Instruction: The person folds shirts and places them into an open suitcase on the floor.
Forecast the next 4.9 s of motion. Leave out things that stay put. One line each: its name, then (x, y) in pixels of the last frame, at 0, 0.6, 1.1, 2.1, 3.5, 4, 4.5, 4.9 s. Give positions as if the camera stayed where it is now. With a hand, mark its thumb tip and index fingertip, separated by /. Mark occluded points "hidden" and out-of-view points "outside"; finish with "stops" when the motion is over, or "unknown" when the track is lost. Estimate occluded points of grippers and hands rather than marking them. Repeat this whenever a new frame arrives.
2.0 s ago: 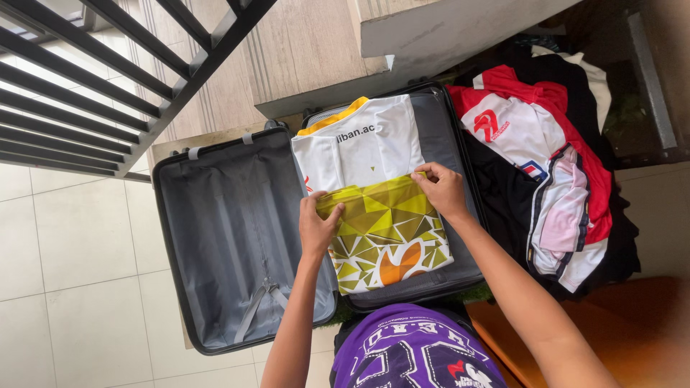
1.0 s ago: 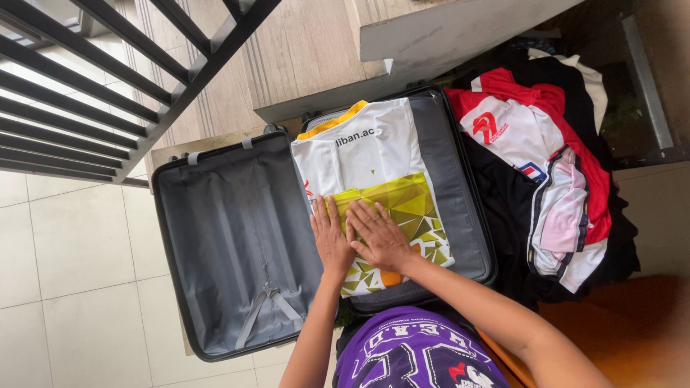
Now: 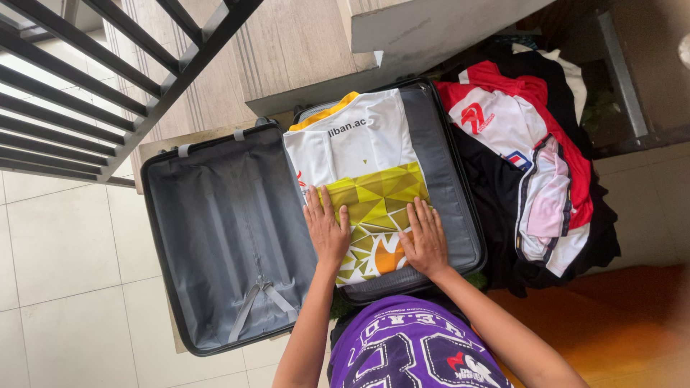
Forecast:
white and yellow patterned jersey: (360, 188) (360, 188) (360, 188) (367, 195) (363, 181) (363, 181) (369, 190) (372, 207)
left hand: (345, 208)/(323, 187) (380, 243)/(366, 216) (355, 292)/(341, 258) (339, 207)/(326, 186) (340, 191)/(319, 170) (354, 286)/(340, 257) (343, 286)/(339, 278) (332, 281)/(326, 274)
right hand: (401, 233)/(412, 204) (402, 233)/(413, 204) (424, 257)/(427, 220) (406, 187)/(406, 170) (391, 178)/(400, 146) (452, 249)/(446, 222) (446, 252)/(445, 244) (456, 244)/(454, 236)

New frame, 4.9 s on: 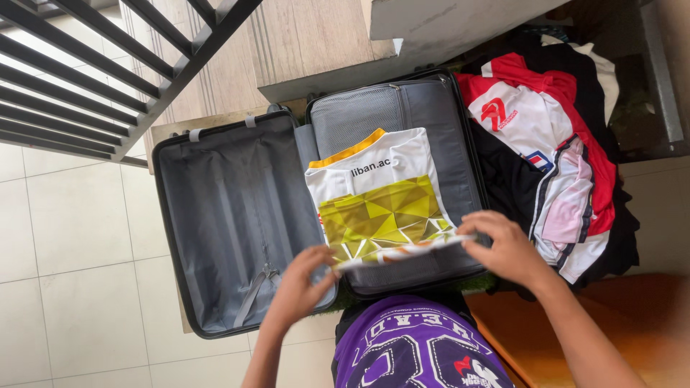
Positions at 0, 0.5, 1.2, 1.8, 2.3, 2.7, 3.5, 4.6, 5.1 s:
white and yellow patterned jersey: (381, 203) (371, 181) (367, 167) (370, 171) (369, 171) (371, 182) (381, 217) (383, 212) (385, 217)
left hand: (337, 276)/(331, 268) (300, 165)/(297, 163) (307, 166)/(301, 169) (306, 169)/(308, 171) (312, 197)/(316, 197) (324, 216)/(327, 216) (349, 225)/(330, 200) (344, 223)/(333, 230) (341, 223)/(335, 220)
right hand: (466, 245)/(464, 236) (416, 127)/(417, 122) (416, 134)/(428, 134) (419, 145)/(420, 147) (426, 161)/(428, 161) (433, 190)/(432, 189) (345, 226)/(339, 196) (434, 198)/(432, 202) (428, 211)/(422, 209)

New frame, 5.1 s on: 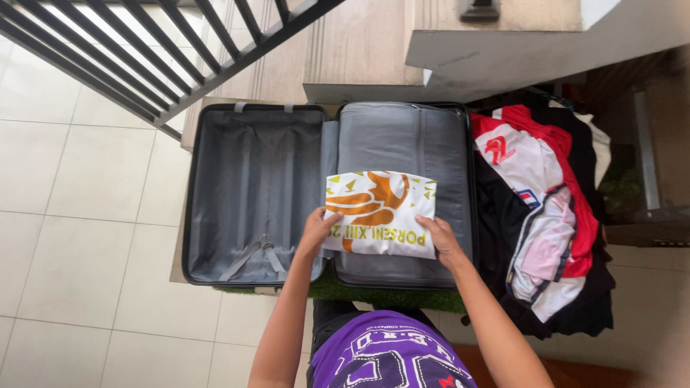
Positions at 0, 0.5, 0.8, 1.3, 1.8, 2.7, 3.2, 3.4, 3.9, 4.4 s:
white and yellow patterned jersey: (379, 213) (318, 188) (273, 160) (284, 169) (281, 171) (266, 161) stops
left hand: (340, 212)/(334, 211) (280, 186)/(286, 184) (242, 157)/(246, 155) (258, 166)/(255, 168) (255, 169)/(248, 168) (262, 159)/(257, 138) (255, 158)/(244, 134) (273, 198)/(273, 177) (345, 263)/(352, 243) (383, 259)/(380, 229)
right hand: (419, 218)/(414, 218) (366, 190)/(363, 189) (319, 158)/(319, 160) (320, 160)/(323, 167) (323, 165)/(333, 167) (283, 170)/(298, 148) (296, 191)/(308, 173) (302, 220)/(310, 204) (365, 257)/(379, 240) (405, 293)/(415, 272)

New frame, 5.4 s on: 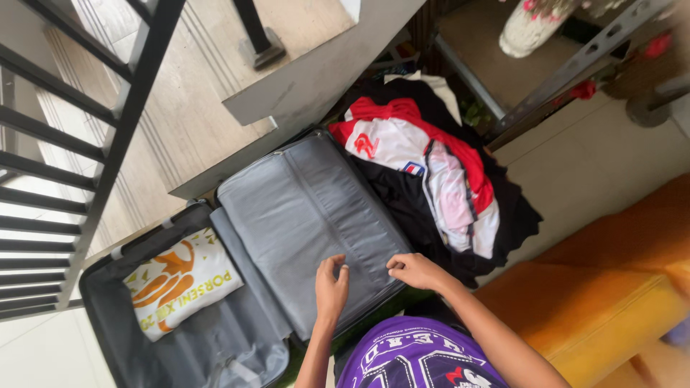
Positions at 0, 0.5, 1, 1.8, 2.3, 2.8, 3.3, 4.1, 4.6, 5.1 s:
red and white jersey: (426, 167) (430, 168) (455, 167) (395, 209) (344, 266) (340, 257) (338, 256) (304, 244) (306, 241) (316, 241)
left hand: (345, 266)/(342, 256) (431, 233)/(428, 223) (438, 201)/(448, 204) (351, 287)/(349, 272) (275, 351)/(279, 346) (305, 248)/(279, 229) (313, 202)/(306, 191) (259, 245)/(243, 240) (283, 304)/(283, 303) (295, 312)/(298, 317)
right hand: (391, 271)/(391, 267) (477, 185)/(499, 165) (457, 241)/(451, 241) (445, 209)/(432, 209) (386, 227)/(379, 228) (392, 198)/(400, 178) (381, 191)/(381, 183) (314, 171)/(316, 139) (365, 281)/(376, 267) (404, 233)/(405, 237)

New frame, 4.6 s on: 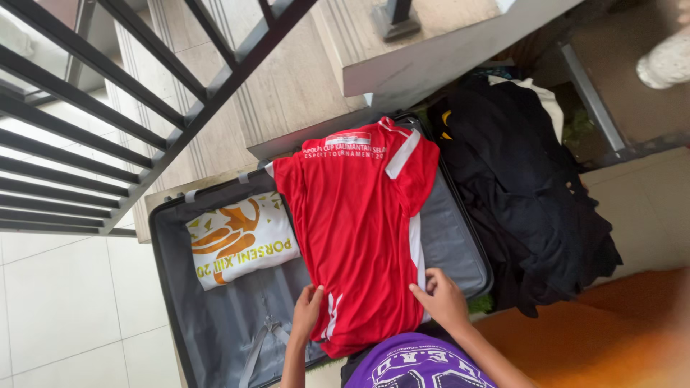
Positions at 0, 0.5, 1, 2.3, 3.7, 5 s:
red and white jersey: (358, 232) (369, 234) (380, 223) (385, 246) (387, 240) (393, 228)
left hand: (320, 287)/(318, 285) (333, 299)/(335, 304) (367, 325)/(344, 307) (359, 363)/(355, 355) (397, 232)/(382, 209) (419, 132)/(415, 125)
right hand: (415, 287)/(427, 276) (464, 247)/(462, 251) (482, 263)/(482, 260) (495, 313)/(488, 315) (407, 194)/(415, 171) (481, 139)/(485, 139)

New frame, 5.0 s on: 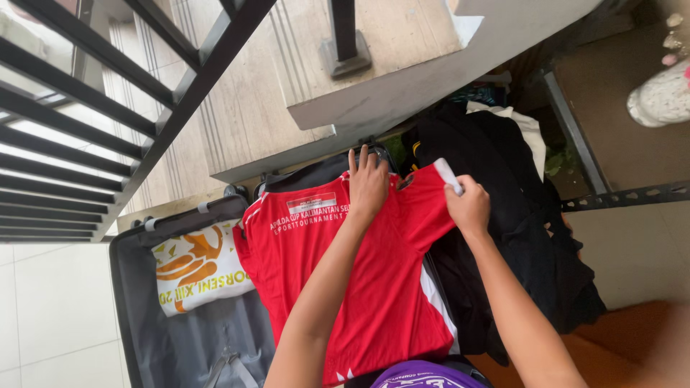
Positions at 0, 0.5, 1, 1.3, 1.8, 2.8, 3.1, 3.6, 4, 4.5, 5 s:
red and white jersey: (350, 269) (348, 265) (336, 278) (340, 274) (343, 277) (337, 287) stops
left hand: (385, 172)/(381, 164) (366, 196)/(356, 175) (240, 242)/(221, 241) (252, 241)/(233, 239) (219, 251)/(232, 239) (230, 282)/(213, 269) (286, 301)/(272, 284) (388, 286)/(372, 267) (486, 251)/(471, 220) (467, 236)/(461, 225) (467, 228)/(460, 226)
right hand: (448, 185)/(455, 183) (458, 195)/(476, 179) (347, 259)/(351, 232) (350, 257)/(351, 234) (353, 257)/(356, 234) (354, 254)/(362, 226) (381, 244)/(393, 214) (460, 187)/(478, 161) (465, 181)/(472, 173) (465, 180)/(466, 180) (458, 175)/(459, 178)

